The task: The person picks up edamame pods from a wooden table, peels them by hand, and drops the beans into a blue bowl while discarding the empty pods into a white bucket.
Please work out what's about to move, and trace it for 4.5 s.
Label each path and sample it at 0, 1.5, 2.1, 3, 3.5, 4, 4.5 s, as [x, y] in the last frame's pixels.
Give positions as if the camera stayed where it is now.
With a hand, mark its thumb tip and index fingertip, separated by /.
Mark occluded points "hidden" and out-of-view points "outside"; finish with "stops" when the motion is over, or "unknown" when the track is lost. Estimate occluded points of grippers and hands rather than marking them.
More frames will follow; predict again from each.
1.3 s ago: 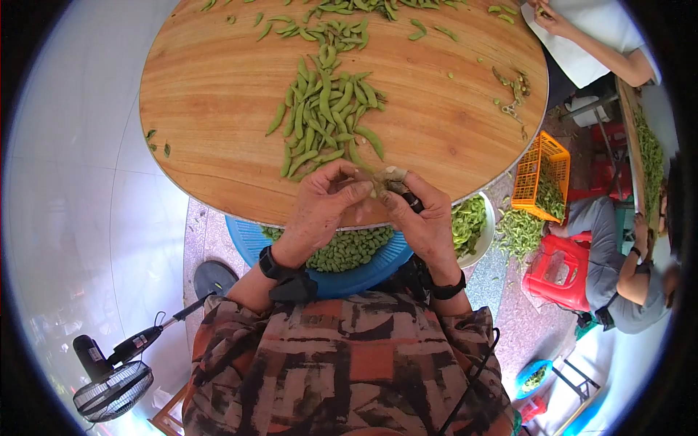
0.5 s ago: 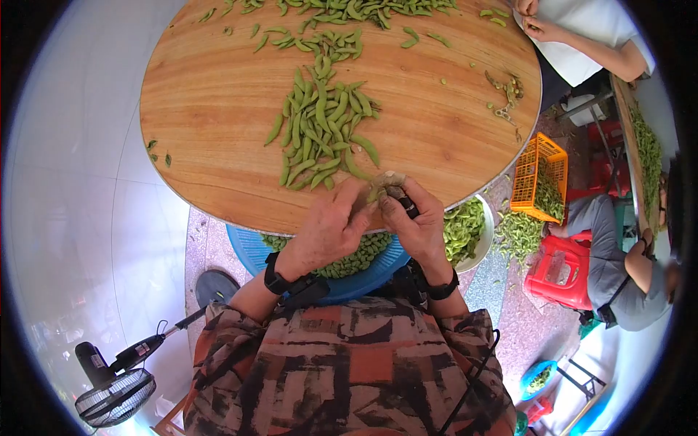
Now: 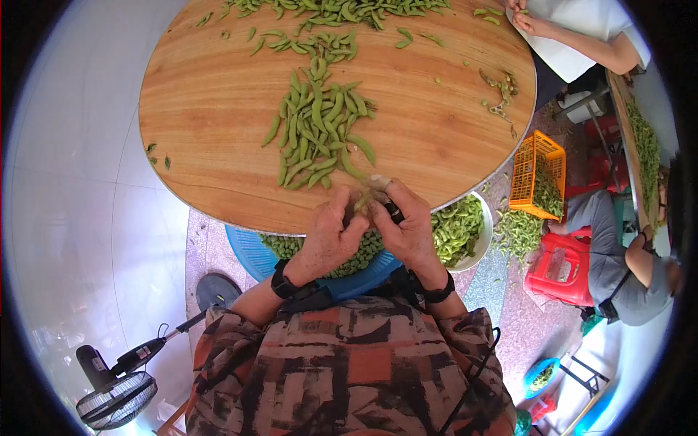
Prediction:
green edamame pod: [364, 201] [353, 203] [353, 196] [357, 185] [359, 188] [366, 188] [379, 186]
left hand: [364, 213]/[355, 206] [361, 207]/[366, 207] [354, 198]/[357, 199] [356, 195]/[362, 206] [355, 198]/[368, 198] [359, 194]/[371, 200] [356, 196]/[375, 188]
right hand: [376, 205]/[373, 181] [379, 219]/[368, 196] [375, 210]/[366, 190] [377, 205]/[371, 188] [372, 213]/[369, 195] [385, 200]/[380, 186] [392, 198]/[389, 181]

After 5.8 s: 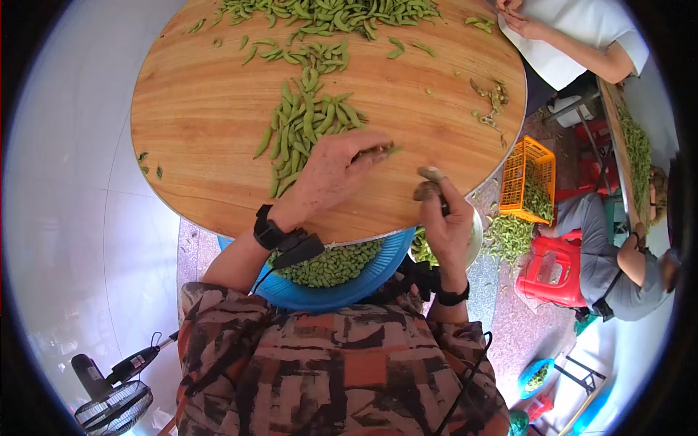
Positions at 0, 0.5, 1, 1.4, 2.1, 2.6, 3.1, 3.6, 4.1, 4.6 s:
green edamame pod: [386, 150] [378, 181] [371, 183] [373, 186] [363, 197] [373, 194] [369, 194] [368, 186] [374, 202] [362, 188]
left hand: [379, 160]/[382, 150] [366, 191]/[368, 193] [365, 196]/[360, 181] [357, 200]/[363, 174] [352, 197]/[349, 212] [360, 206]/[369, 199] [363, 210]/[369, 197] [357, 205]/[349, 204] [353, 214]/[351, 215] [346, 202]/[349, 195]
right hand: [432, 190]/[428, 172] [389, 191]/[380, 176] [377, 199]/[370, 196] [384, 198]/[381, 196] [371, 211]/[366, 206] [386, 196]/[381, 188] [383, 193]/[374, 184] [389, 200]/[376, 204] [381, 213]/[366, 212] [366, 216]/[362, 215]

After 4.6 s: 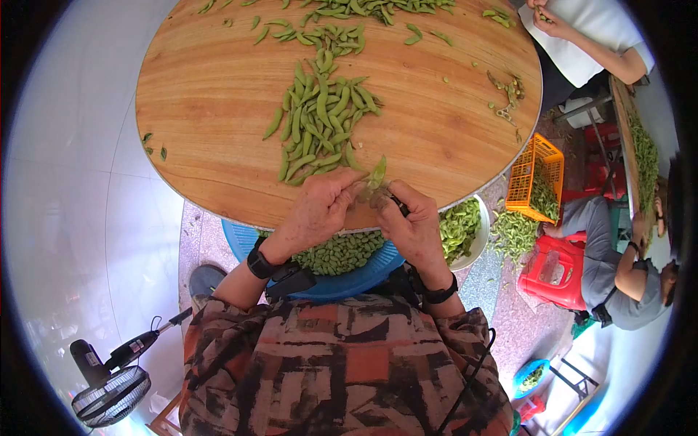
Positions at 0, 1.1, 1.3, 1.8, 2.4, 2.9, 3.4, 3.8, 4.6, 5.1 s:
green edamame pod: [377, 174] [426, 189] [391, 189] hidden hidden hidden hidden hidden hidden hidden
green edamame pod: [351, 157] [351, 157] [351, 157] [351, 157] [359, 160] [380, 169] [377, 178] [376, 179] [375, 177] [371, 176]
left hand: [360, 188]/[363, 181] [380, 193]/[399, 192] [389, 208]/[399, 201] [317, 167]/[376, 185] [344, 162]/[361, 155] [361, 186]/[366, 168] [357, 191]/[359, 183] [357, 185]/[361, 185] [358, 186]/[357, 182] [354, 190]/[349, 184]
right hand: [380, 203]/[375, 202] [432, 201]/[424, 197] [403, 210]/[400, 204] [490, 224]/[491, 209] [455, 190]/[451, 172] [391, 181]/[377, 174] [389, 188]/[374, 179] [393, 191]/[377, 187] [381, 195]/[369, 200] [376, 194]/[365, 193]

